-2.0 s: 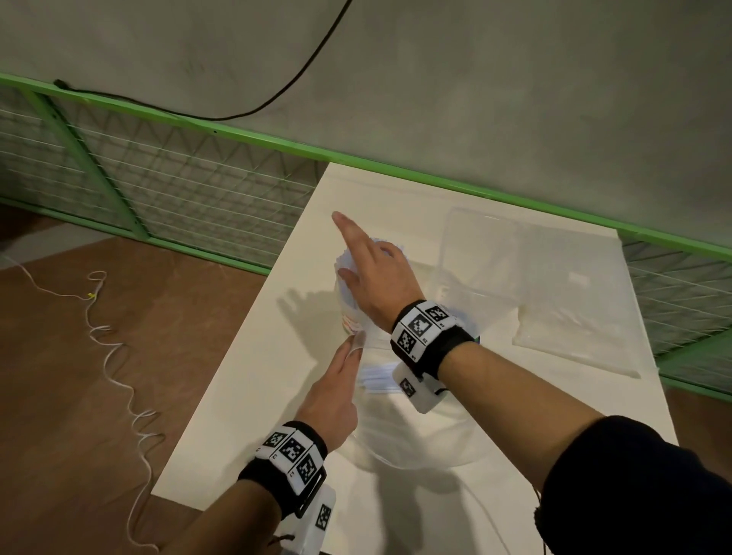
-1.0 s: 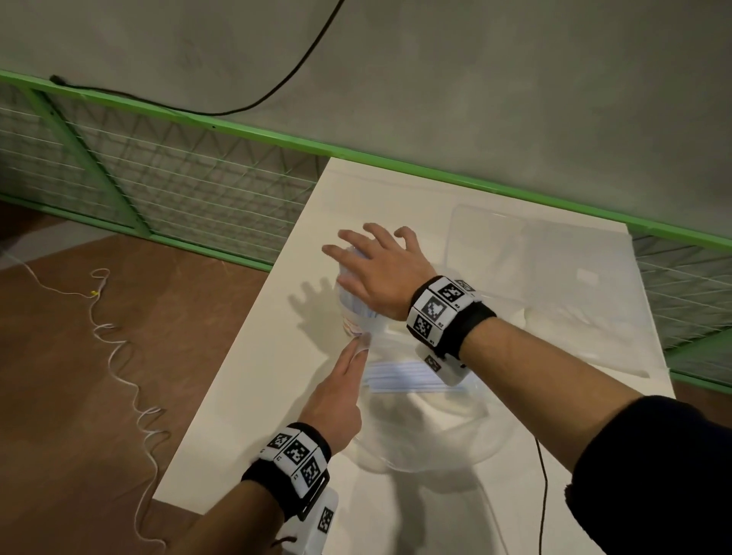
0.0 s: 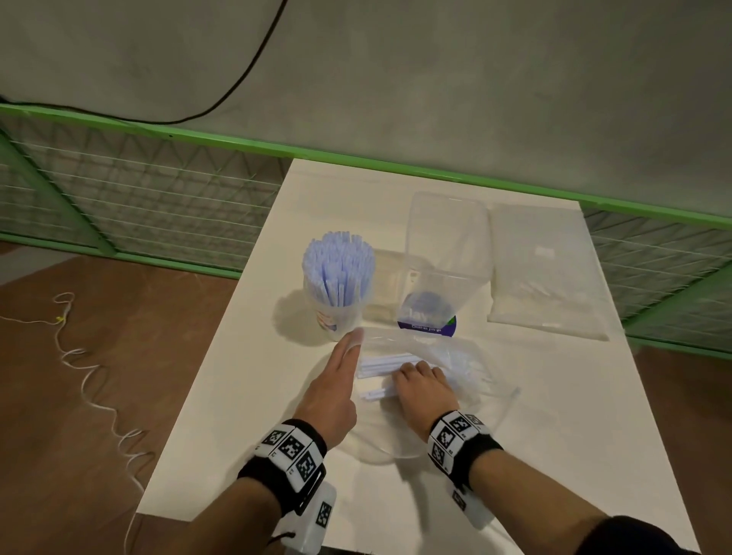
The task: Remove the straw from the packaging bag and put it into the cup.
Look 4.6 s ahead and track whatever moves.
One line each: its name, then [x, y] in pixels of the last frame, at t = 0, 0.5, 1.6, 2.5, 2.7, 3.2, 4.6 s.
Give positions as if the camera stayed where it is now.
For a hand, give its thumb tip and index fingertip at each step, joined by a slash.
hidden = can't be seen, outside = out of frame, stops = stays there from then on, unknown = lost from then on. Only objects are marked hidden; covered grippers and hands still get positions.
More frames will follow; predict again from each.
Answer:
bunch of blue straws: [403, 365] [402, 369] [398, 373] [336, 229] hidden hidden hidden
bunch of blue straws: [387, 391] [387, 391] [387, 391] [387, 391] [387, 391] [387, 391] [428, 384]
crumpled clear plastic bag for blue straws: [417, 395] [415, 397] [404, 394] [410, 404] [405, 405] [400, 413] [401, 395]
left hand: [335, 403]/[363, 334] [332, 407]/[361, 337] [324, 397]/[348, 325] [326, 400]/[348, 329] [329, 397]/[346, 326] [328, 398]/[345, 334] [346, 401]/[363, 343]
right hand: [407, 385]/[399, 373] [403, 384]/[394, 366] [397, 364]/[406, 382] [327, 237]/[342, 241] [319, 264]/[333, 221] [319, 302]/[316, 251] [403, 382]/[411, 389]

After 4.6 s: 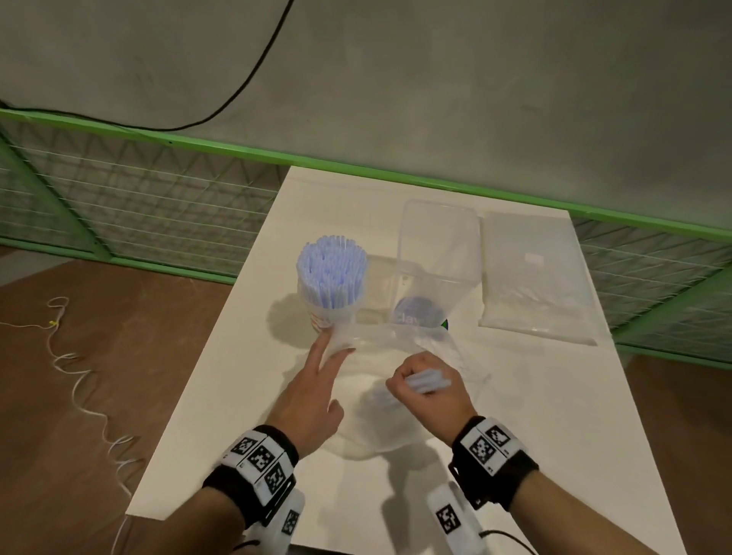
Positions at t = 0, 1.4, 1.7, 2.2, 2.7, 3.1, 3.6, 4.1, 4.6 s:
bunch of blue straws: [416, 383] [464, 364] [461, 315] [359, 249] hidden hidden hidden hidden hidden
crumpled clear plastic bag for blue straws: [391, 395] [390, 396] [361, 392] stops
left hand: [337, 401]/[355, 344] [350, 428]/[364, 386] [357, 316]/[362, 281] [346, 265]/[359, 248] [292, 224]/[308, 195] [329, 256]/[336, 225] [329, 266]/[342, 250] [328, 271]/[347, 256] [329, 269]/[352, 259]
right hand: [393, 383]/[402, 389] [445, 376]/[447, 369] [437, 329]/[441, 323] [339, 268]/[342, 262] [330, 267]/[343, 212] [350, 268]/[340, 241] [345, 281]/[338, 270] [352, 284]/[344, 271] [349, 290]/[357, 288]

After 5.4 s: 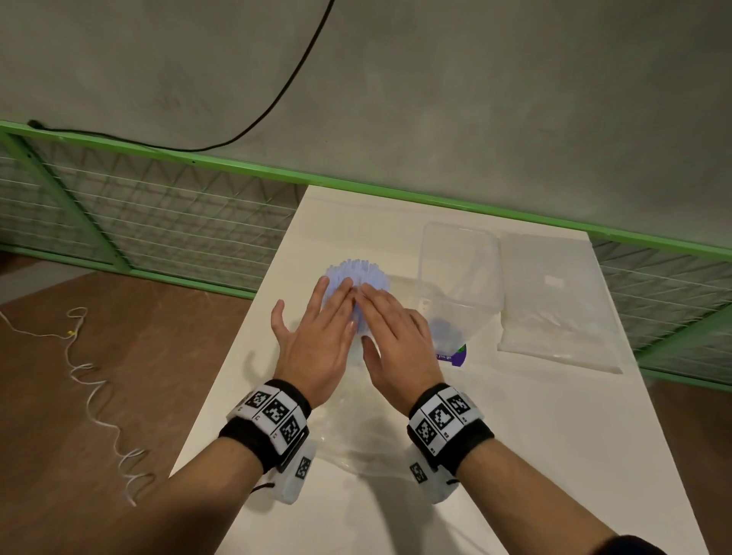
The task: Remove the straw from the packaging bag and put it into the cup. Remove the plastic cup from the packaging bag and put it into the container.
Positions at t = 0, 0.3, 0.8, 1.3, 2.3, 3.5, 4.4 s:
crumpled clear plastic bag for blue straws: [377, 426] [377, 426] [377, 426] [377, 426] [377, 426] hidden [542, 454]
left hand: [345, 320]/[352, 286] [347, 325]/[349, 284] [343, 343]/[357, 310] unknown
right hand: [367, 339]/[363, 295] [372, 323]/[360, 285] [375, 328]/[364, 294] unknown

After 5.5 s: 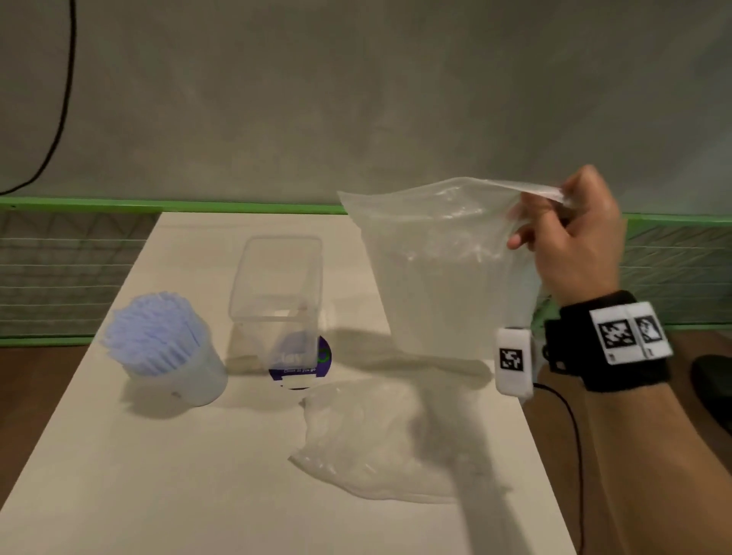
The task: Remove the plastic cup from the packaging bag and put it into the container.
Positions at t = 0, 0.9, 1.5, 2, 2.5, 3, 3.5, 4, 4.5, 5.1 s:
plastic bag of clear wrapped straws: hidden hidden [357, 398] [332, 378] [317, 373] [323, 383] [336, 381] [338, 400] [332, 396] [326, 400]

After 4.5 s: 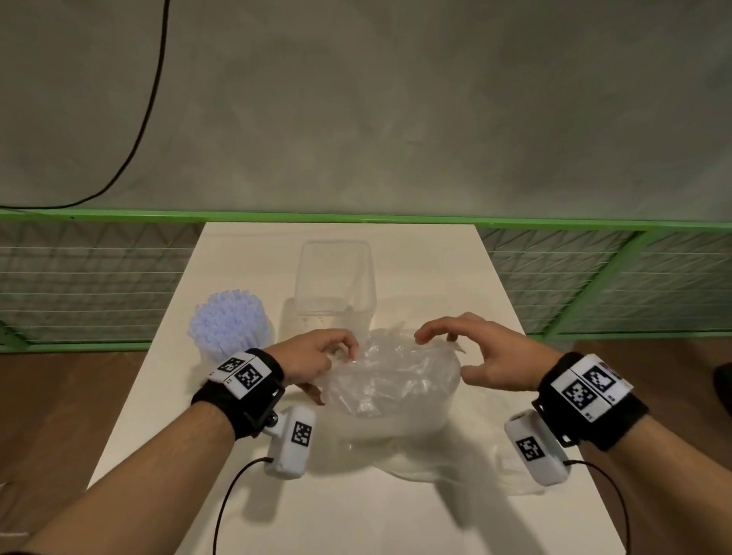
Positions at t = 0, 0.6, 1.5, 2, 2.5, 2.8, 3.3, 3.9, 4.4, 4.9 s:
plastic bag of clear wrapped straws: [392, 383] [391, 385] [393, 378] [391, 376] [391, 376] [397, 380] [398, 375] [394, 368] stops
left hand: [315, 368]/[354, 361] [340, 433]/[351, 398] [346, 394]/[330, 399] [321, 385]/[348, 400] [348, 392]/[342, 400] [369, 409]/[343, 413] [357, 391]/[351, 400] [328, 391]/[368, 394] [361, 398]/[380, 395] [386, 417]/[378, 410]
right hand: [465, 372]/[418, 341] [442, 367]/[446, 346] [441, 350]/[455, 347] [438, 351]/[438, 334] [435, 352]/[429, 346] [441, 396]/[433, 360] [430, 401]/[456, 375] [443, 391]/[424, 394] [441, 402]/[425, 405] [404, 417]/[414, 406]

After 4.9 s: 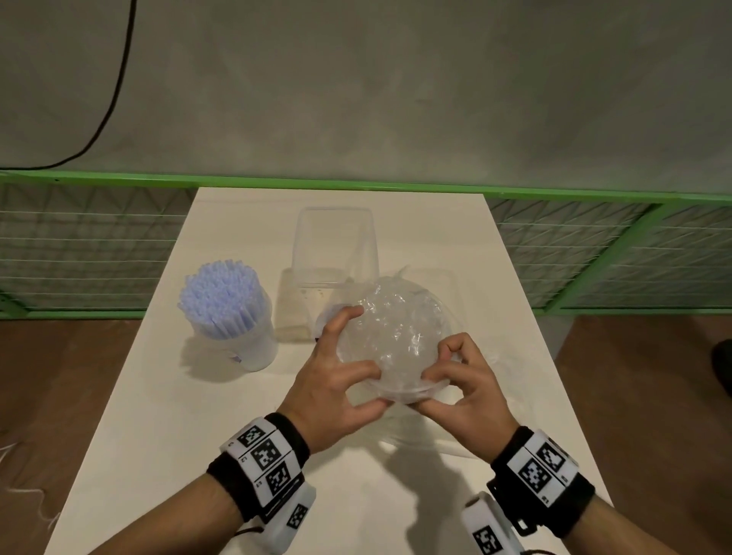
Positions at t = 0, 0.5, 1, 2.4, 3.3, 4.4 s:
plastic bag of clear wrapped straws: [396, 341] [394, 344] [395, 354] [397, 349] [375, 353] [297, 358]
left hand: [388, 396]/[380, 389] [380, 397]/[379, 396] [363, 393]/[341, 396] [405, 415]/[376, 348] [379, 415]/[345, 341] [304, 407]/[278, 362]
right hand: [407, 397]/[418, 386] [417, 403]/[400, 394] [418, 398]/[440, 353] [404, 407]/[410, 329] [381, 413]/[382, 353] [327, 382]/[340, 320]

